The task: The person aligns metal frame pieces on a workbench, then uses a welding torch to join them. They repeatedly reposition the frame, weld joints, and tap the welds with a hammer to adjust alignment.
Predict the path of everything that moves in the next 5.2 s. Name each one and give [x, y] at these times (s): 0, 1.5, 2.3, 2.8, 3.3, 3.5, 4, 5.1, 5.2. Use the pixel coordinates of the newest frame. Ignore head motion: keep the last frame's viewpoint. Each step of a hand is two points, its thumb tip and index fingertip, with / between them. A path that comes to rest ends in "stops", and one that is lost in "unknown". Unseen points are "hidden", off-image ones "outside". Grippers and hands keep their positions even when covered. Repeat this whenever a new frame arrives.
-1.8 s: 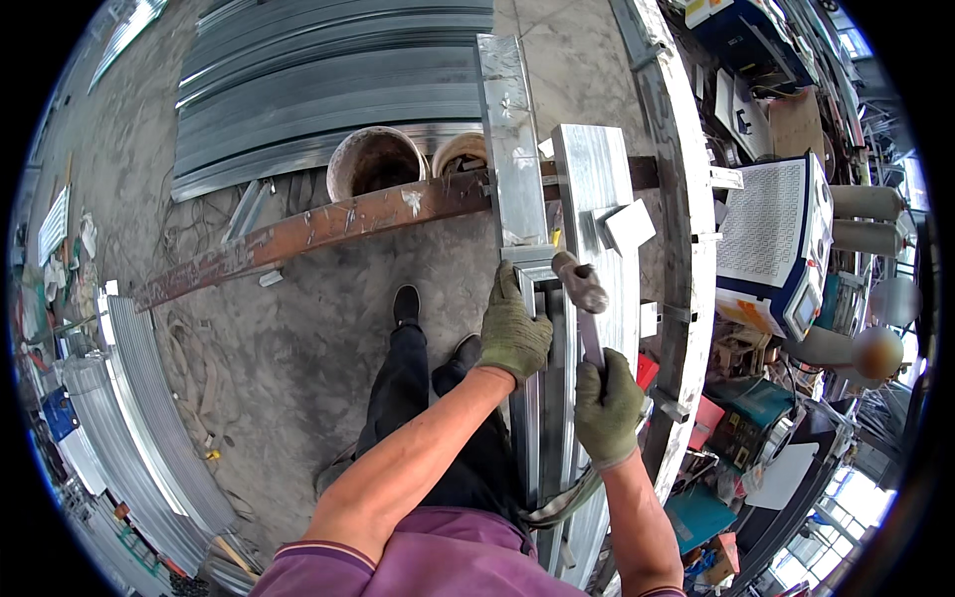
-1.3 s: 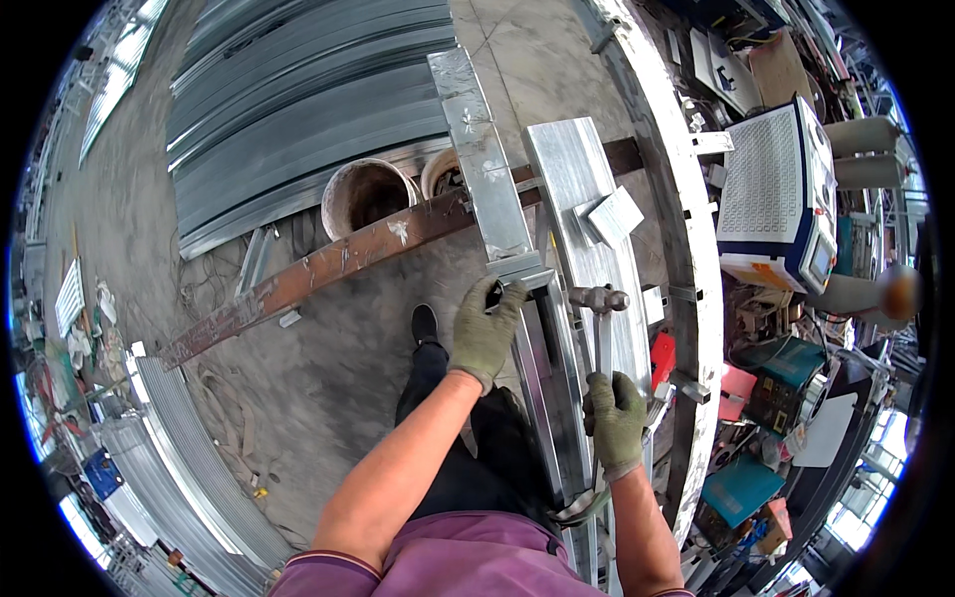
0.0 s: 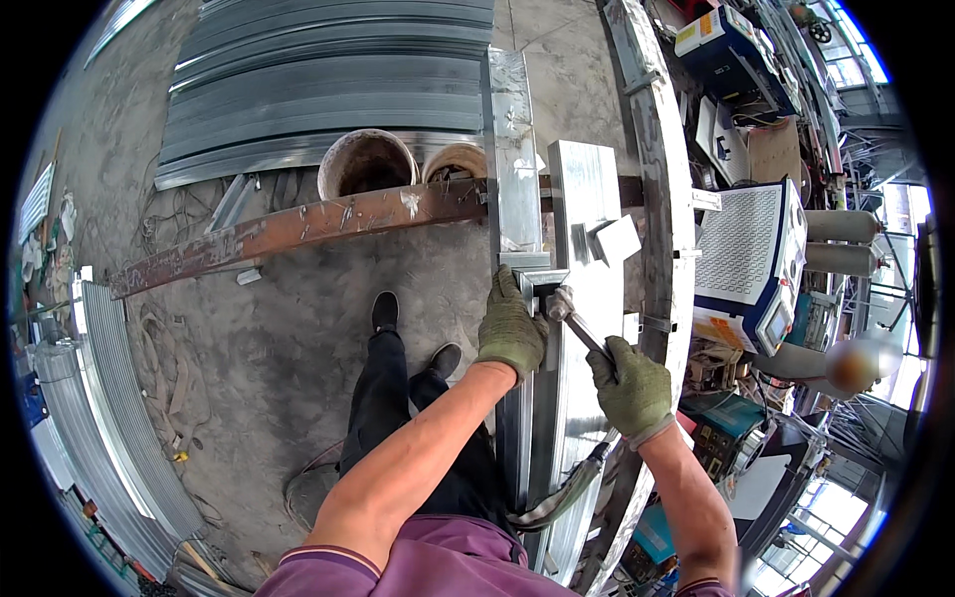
metal-handled hammer: [583, 333] [581, 336] [581, 331] [599, 312] [562, 323] [568, 319] [599, 315] [604, 331] [604, 331]
left hand: [537, 317]/[500, 266] [535, 313]/[496, 261] [535, 311]/[503, 262] [533, 307]/[501, 260] [535, 310]/[500, 264] [532, 310]/[499, 263] [522, 310]/[495, 261] [504, 312]/[495, 264] [499, 311]/[493, 266]
right hand: [594, 355]/[606, 353] [586, 365]/[594, 359] [585, 361]/[600, 371] [597, 342]/[589, 352] [563, 344]/[571, 347] [571, 345]/[576, 346] [599, 335]/[612, 329] [563, 384]/[577, 356] [564, 408]/[582, 385]

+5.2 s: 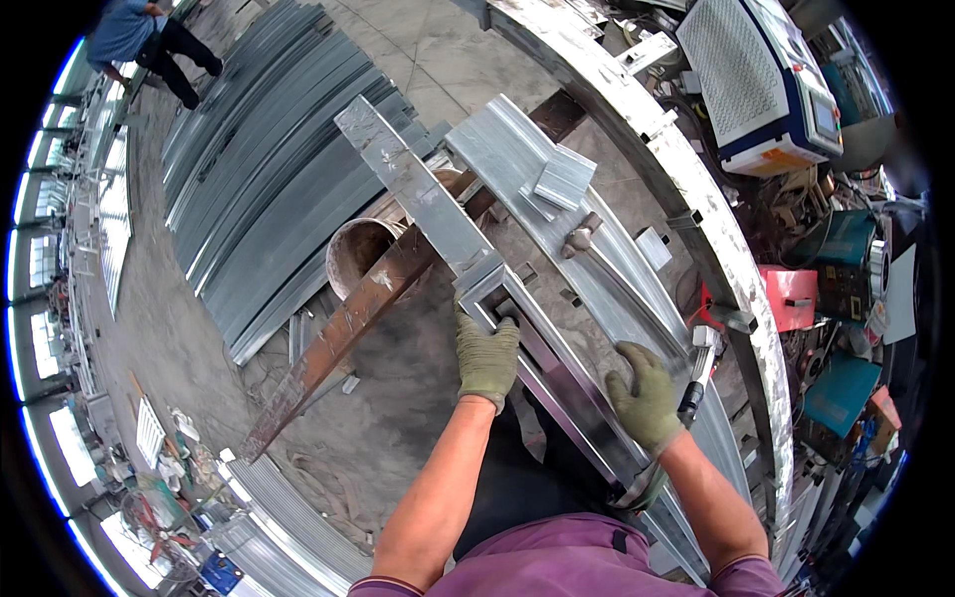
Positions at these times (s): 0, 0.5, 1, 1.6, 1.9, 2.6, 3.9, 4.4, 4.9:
handheld laser welding torch: [704, 354] [702, 350] [714, 340] [778, 382] [794, 382] [594, 387] [572, 379] stops
left hand: [503, 322]/[473, 287] [501, 321]/[480, 301] [510, 312]/[479, 296] [520, 312]/[474, 284] [523, 315]/[475, 290] [536, 312]/[484, 291] [542, 320]/[487, 293] [532, 319]/[492, 290] [540, 322]/[492, 287]
right hand: [616, 377]/[627, 343] [692, 364]/[703, 362] [696, 367]/[709, 363] [745, 407]/[757, 390] [752, 410]/[766, 390] [597, 439]/[594, 415] [575, 426]/[573, 396] stops

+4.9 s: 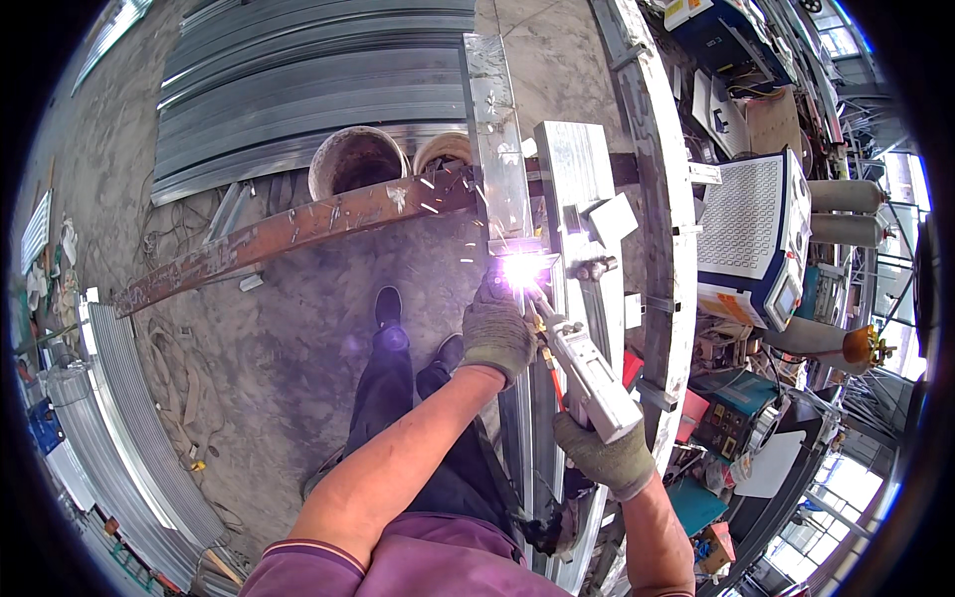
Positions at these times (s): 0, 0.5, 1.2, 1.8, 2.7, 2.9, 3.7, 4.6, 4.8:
handheld laser welding torch: [589, 379] [594, 387] [568, 393] [561, 391] [557, 398] [557, 398] [550, 396] [552, 403] [611, 414]
right hand: [558, 421]/[565, 399] [558, 428]/[565, 404] [536, 428]/[545, 412] [528, 427]/[537, 408] [516, 430]/[529, 407] [516, 427]/[530, 404] [508, 433]/[522, 409] [515, 437]/[524, 418] [556, 438]/[570, 421]

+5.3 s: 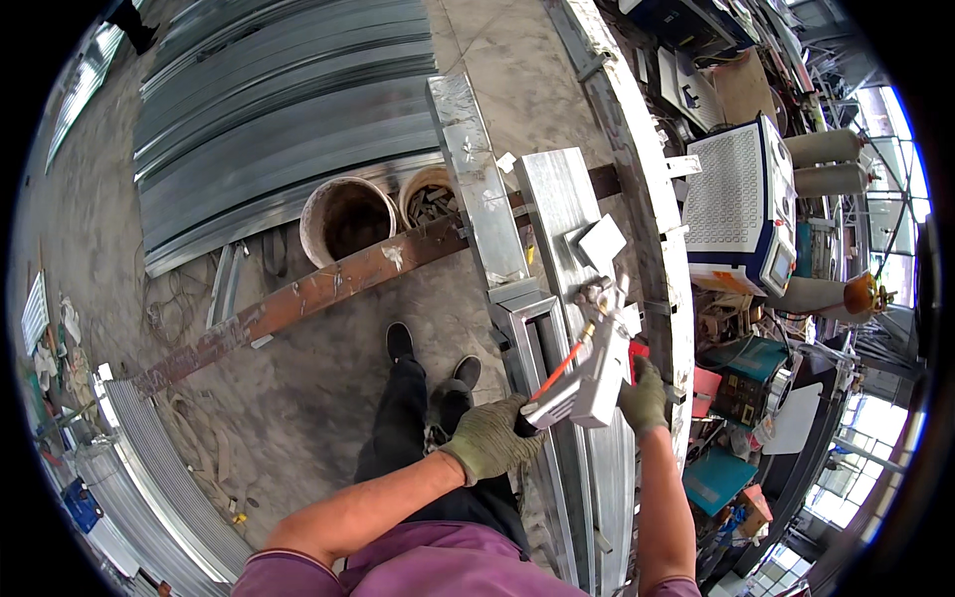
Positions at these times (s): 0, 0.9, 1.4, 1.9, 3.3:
metal-handled hammer: [621, 337] [676, 286] [491, 314] [504, 329] [603, 367]
handheld laser welding torch: [600, 373] [643, 418] [651, 406] [651, 405] [589, 374]
left hand: [545, 441]/[530, 408] [564, 438]/[560, 404] [580, 425]/[570, 395] [577, 419]/[569, 393] [558, 448]/[535, 420]
right hand: [618, 378]/[635, 356] [709, 343]/[709, 332] [559, 345]/[553, 300] [559, 355]/[563, 312] [605, 395]/[616, 383]

